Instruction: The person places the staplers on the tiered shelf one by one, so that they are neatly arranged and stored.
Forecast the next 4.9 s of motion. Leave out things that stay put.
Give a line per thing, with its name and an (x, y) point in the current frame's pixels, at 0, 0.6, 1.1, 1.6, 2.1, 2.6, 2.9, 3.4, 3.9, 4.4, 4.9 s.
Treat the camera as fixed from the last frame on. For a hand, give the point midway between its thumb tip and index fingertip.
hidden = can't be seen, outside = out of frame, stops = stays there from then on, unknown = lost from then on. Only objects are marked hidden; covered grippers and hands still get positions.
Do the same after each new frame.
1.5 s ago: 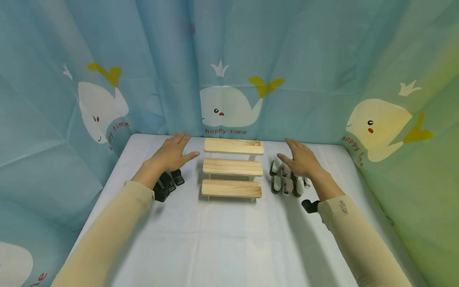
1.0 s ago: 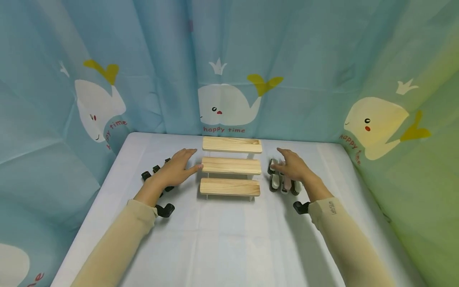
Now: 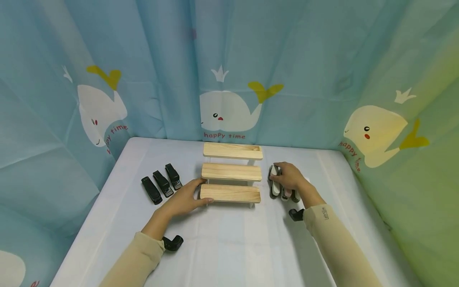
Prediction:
small white stapler: (273, 171) (273, 171) (273, 169) (276, 166) (277, 163) (277, 160) (277, 157) (274, 152) (269, 147) (262, 146) (256, 144)
right hand: (281, 170) (281, 170) (281, 169) (284, 165) (285, 162) (285, 158) (284, 156) (281, 151) (276, 147) (270, 145) (262, 143)

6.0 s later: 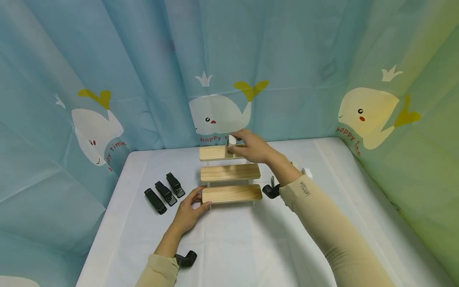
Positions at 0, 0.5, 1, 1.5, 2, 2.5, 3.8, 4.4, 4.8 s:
small white stapler: (232, 142) (225, 143) (217, 144) (212, 145) (210, 146) stops
right hand: (238, 140) (232, 141) (223, 142) (217, 143) (216, 144) (215, 145) (213, 147) (216, 146) (221, 143)

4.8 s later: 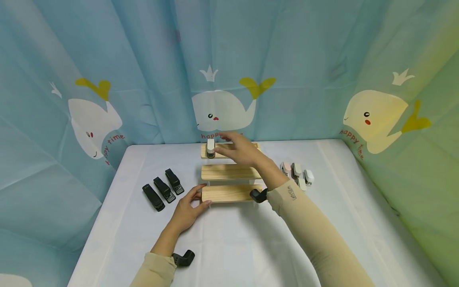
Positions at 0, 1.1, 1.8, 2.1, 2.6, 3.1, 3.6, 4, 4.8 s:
right hand: (224, 141) (248, 140) (262, 142) (266, 143) (275, 148) (279, 156) (282, 168) (283, 175) (284, 182)

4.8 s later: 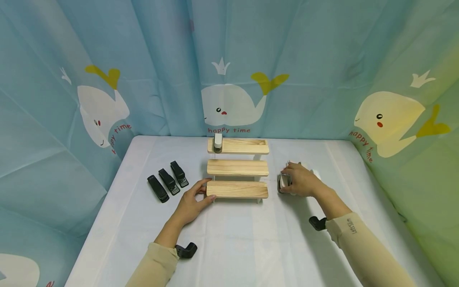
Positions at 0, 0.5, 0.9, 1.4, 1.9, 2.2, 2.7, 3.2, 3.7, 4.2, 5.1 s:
small white stapler: (283, 183) (283, 182) (282, 182) (281, 181) (280, 178) (279, 175) (278, 173) (277, 168) (277, 163) (277, 157) (270, 149)
right hand: (290, 181) (290, 182) (290, 182) (290, 181) (287, 177) (287, 174) (285, 172) (285, 166) (284, 160) (285, 155) (278, 147)

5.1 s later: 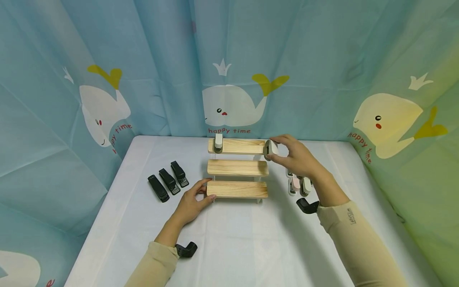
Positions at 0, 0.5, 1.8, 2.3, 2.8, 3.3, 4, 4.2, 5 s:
small white stapler: (270, 149) (266, 147) (254, 145) (249, 145) (244, 144) (240, 142) (236, 142) (236, 142) (232, 142)
right hand: (278, 147) (274, 146) (259, 144) (255, 145) (250, 143) (246, 141) (242, 140) (241, 140) (238, 140)

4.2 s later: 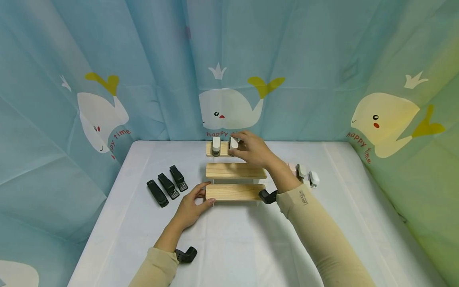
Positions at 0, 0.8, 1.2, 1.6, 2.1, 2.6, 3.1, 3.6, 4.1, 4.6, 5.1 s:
right hand: (239, 143) (235, 143) (234, 143) (235, 143) (235, 144) (238, 144) (246, 145) (256, 145) (265, 145) (273, 145) (279, 148)

